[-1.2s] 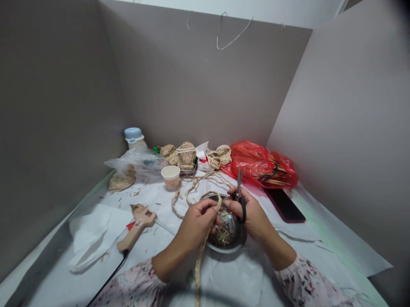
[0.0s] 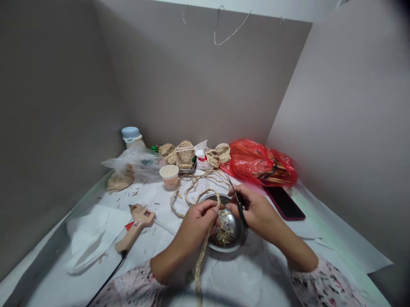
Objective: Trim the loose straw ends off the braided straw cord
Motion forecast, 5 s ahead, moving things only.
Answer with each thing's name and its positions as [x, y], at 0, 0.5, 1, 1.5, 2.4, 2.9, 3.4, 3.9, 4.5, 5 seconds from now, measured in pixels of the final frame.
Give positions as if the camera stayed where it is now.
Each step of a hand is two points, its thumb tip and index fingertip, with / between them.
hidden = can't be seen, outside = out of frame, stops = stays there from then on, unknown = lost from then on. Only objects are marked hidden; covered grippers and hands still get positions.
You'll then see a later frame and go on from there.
black-handled scissors: [238, 200] [239, 189] [241, 201] [244, 215] [242, 217] [241, 216] [241, 217] [248, 216] [246, 203] [246, 189]
braided straw cord: [218, 203] [221, 203] [218, 201] [213, 200] [216, 202] [216, 201] [216, 201] [217, 201] [221, 202] [229, 207]
left hand: [221, 207]/[224, 211] [225, 217]/[228, 219] [220, 210]/[216, 211] [217, 207]/[212, 211] [217, 210]/[213, 212] [217, 210]/[214, 212] [217, 209]/[214, 212] [217, 210]/[214, 212] [217, 216]/[221, 210] [222, 219]/[226, 216]
right hand: [230, 207]/[230, 198] [225, 201]/[231, 190] [239, 209]/[236, 198] [261, 225]/[248, 221] [257, 227]/[247, 224] [254, 224]/[246, 225] [254, 225]/[245, 225] [263, 225]/[251, 221] [247, 212]/[245, 205] [232, 193]/[235, 186]

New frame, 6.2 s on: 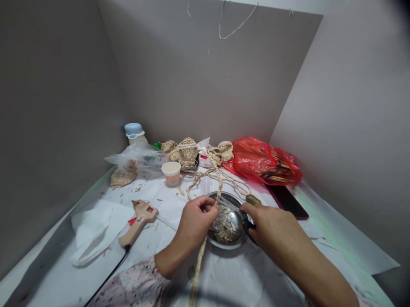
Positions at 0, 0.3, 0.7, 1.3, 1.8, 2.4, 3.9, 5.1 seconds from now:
right hand: [257, 227]/[246, 219] [259, 227]/[250, 221] [253, 229]/[246, 223] [254, 230]/[248, 223] [254, 229]/[248, 224] [256, 229]/[249, 225] stops

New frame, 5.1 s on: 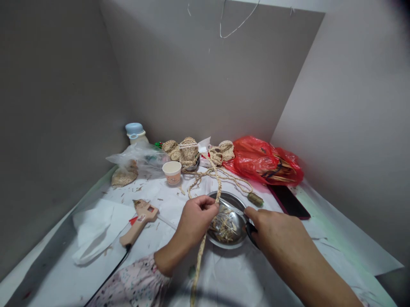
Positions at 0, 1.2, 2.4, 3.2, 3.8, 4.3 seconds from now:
black-handled scissors: [244, 216] [247, 217] [251, 218] [252, 218] [254, 216] [253, 212]
left hand: [220, 205]/[217, 210] [222, 207]/[223, 204] [223, 208]/[225, 205] [223, 210]/[226, 208] [223, 208]/[226, 204] [220, 211]/[226, 202]
right hand: [257, 226]/[251, 227] [261, 228]/[251, 226] [255, 228]/[253, 227] [257, 229]/[253, 227] [259, 224]/[256, 217] [259, 219]/[255, 210]

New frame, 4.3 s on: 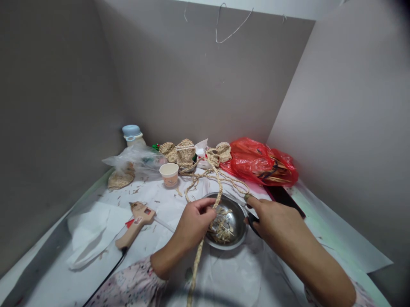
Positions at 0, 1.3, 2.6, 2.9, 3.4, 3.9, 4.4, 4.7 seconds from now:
left hand: [216, 212]/[222, 203] [216, 205]/[216, 207] [219, 208]/[216, 213] stops
right hand: [254, 220]/[251, 211] [244, 228]/[242, 225] [248, 223]/[241, 217] [250, 222]/[243, 218] [250, 223]/[244, 219] [254, 224]/[247, 219] [256, 221]/[247, 220] [259, 221]/[251, 222]

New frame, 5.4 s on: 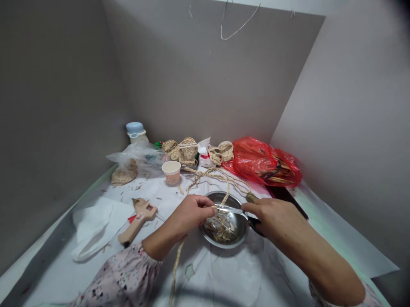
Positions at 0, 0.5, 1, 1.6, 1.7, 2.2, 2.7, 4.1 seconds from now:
black-handled scissors: [244, 213] [243, 208] [242, 207] [250, 207] [250, 199] [250, 189] [237, 201] [241, 195]
braided straw cord: [224, 201] [224, 203] [225, 205] [223, 206] [224, 205] [229, 204] [213, 193] [214, 198]
left hand: [218, 212]/[217, 213] [216, 214]/[215, 217] [215, 218]/[215, 220] [217, 216]/[216, 218] [219, 214]/[217, 216] [224, 221]/[222, 209] [215, 198]/[214, 197] [214, 205]/[218, 198]
right hand: [259, 220]/[248, 220] [252, 209]/[248, 212] [248, 205]/[243, 209] [245, 211]/[241, 207] [240, 205]/[240, 200] [235, 192]/[242, 187] [231, 201]/[234, 193] [228, 199]/[231, 192]

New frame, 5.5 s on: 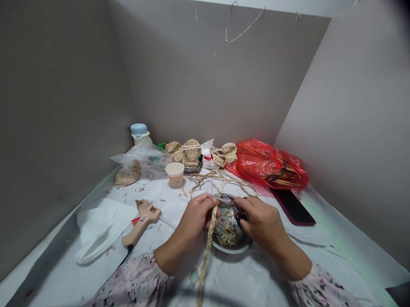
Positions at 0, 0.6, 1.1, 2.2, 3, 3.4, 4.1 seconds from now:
black-handled scissors: [236, 209] [234, 211] [240, 205] [258, 186] [243, 209] [241, 204] [243, 206]
braided straw cord: [217, 203] [219, 204] [221, 200] [225, 204] [219, 200] stops
left hand: [219, 201]/[218, 207] [220, 205]/[219, 209] [223, 203]/[220, 209] [230, 215]/[228, 214] [224, 210]/[224, 214] [225, 210]/[228, 212] [223, 211]/[229, 207]
right hand: [247, 216]/[235, 206] [245, 219]/[234, 210] [240, 212]/[236, 205] [241, 188]/[247, 184] [255, 216]/[243, 208] [255, 210]/[244, 207] [255, 212]/[244, 207]

